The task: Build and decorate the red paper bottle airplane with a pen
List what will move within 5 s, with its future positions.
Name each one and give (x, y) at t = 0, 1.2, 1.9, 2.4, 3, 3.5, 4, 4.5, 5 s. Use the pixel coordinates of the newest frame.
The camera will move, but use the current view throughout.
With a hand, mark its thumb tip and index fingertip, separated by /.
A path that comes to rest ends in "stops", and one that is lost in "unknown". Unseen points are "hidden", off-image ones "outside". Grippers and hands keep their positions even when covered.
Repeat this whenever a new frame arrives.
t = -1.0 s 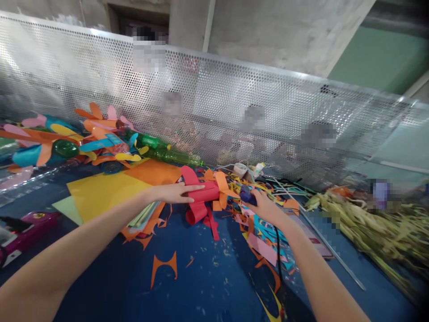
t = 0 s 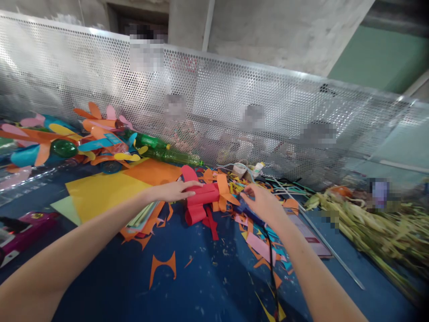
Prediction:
red paper bottle airplane: (203, 195) (201, 204) stops
left hand: (197, 194)/(203, 186) (193, 209)/(204, 193) (194, 207)/(203, 193) (193, 207)/(203, 193) (193, 206)/(203, 193) (191, 206)/(202, 193) (190, 206)/(203, 196) (189, 206)/(204, 198) (191, 206)/(203, 188)
right hand: (243, 194)/(244, 193) (214, 202)/(207, 198) (213, 203)/(207, 194) (214, 203)/(209, 194) (219, 205)/(209, 194) (219, 205)/(209, 194) (221, 205)/(209, 194) (220, 205)/(209, 194) (214, 203)/(209, 194)

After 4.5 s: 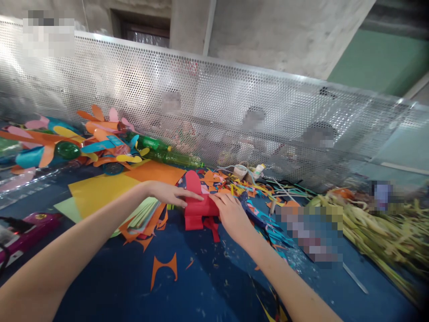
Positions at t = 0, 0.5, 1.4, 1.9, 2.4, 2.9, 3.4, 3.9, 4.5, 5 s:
red paper bottle airplane: (202, 206) (201, 205) (201, 204) (200, 203) (198, 191) stops
dark blue glue gun: (255, 213) (255, 213) (255, 213) (255, 213) (253, 210) (250, 208) (254, 199) (252, 205) stops
left hand: (190, 208)/(205, 199) (192, 208)/(204, 189) (192, 209)/(204, 192) (192, 205)/(204, 188) (189, 188)/(195, 170) (189, 189)/(194, 172) (191, 186)/(194, 173) (193, 187)/(196, 174) (230, 250)/(227, 253) (231, 262)/(222, 261)

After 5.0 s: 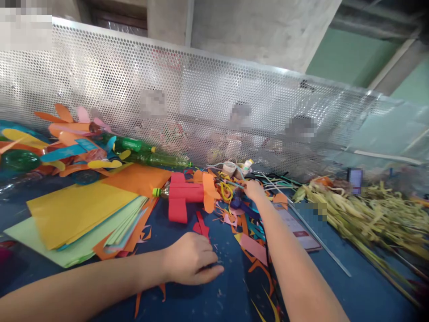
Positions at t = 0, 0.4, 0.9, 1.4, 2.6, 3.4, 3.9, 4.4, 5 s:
light blue pen: hidden (243, 179) (254, 175) (248, 177) (229, 215) (227, 238) (217, 242) (236, 213) (215, 208)
red paper scrap strip: (201, 224) (201, 224) (201, 224) (201, 224) (201, 224) (201, 224) (201, 232) (219, 209) hidden
left hand: (223, 270)/(213, 269) (223, 266)/(212, 268) (220, 264)/(211, 267) (221, 264)/(212, 267) (213, 234)/(213, 220) (217, 244)/(216, 244) (194, 207)/(197, 218) (178, 197)/(179, 201) (176, 201)/(175, 195)
right hand: (241, 186)/(242, 183) (253, 174)/(251, 175) (253, 173)/(258, 173) (253, 176)/(255, 174) (238, 202)/(240, 211) (218, 227)/(224, 238) (204, 243)/(206, 233) (227, 210)/(226, 211) (204, 210)/(205, 206)

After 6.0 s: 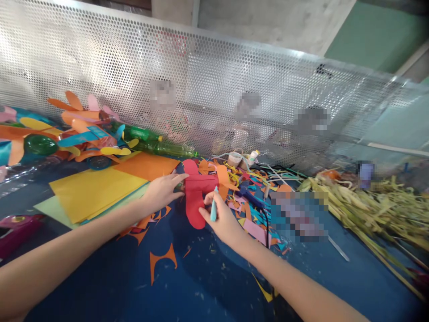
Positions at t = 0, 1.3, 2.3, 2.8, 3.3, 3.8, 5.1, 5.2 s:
light blue pen: (214, 205) (213, 211) (218, 216) (214, 219) (215, 214) (216, 218) (215, 211) (214, 211)
left hand: (183, 192)/(188, 176) (207, 256)/(198, 234) (207, 256)/(199, 233) stops
right hand: (202, 211)/(206, 206) (208, 205)/(213, 211) (212, 209)/(217, 214) (207, 212)/(212, 218) (209, 209)/(215, 215) (210, 213)/(216, 218) (209, 203)/(215, 211) (209, 203)/(215, 211)

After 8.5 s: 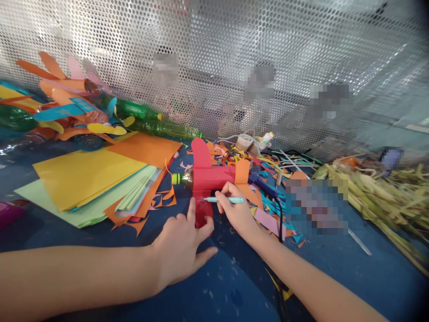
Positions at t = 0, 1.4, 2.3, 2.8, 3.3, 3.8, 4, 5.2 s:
right hand: (217, 191)/(224, 200) (217, 192)/(225, 202) (209, 192)/(218, 200) stops

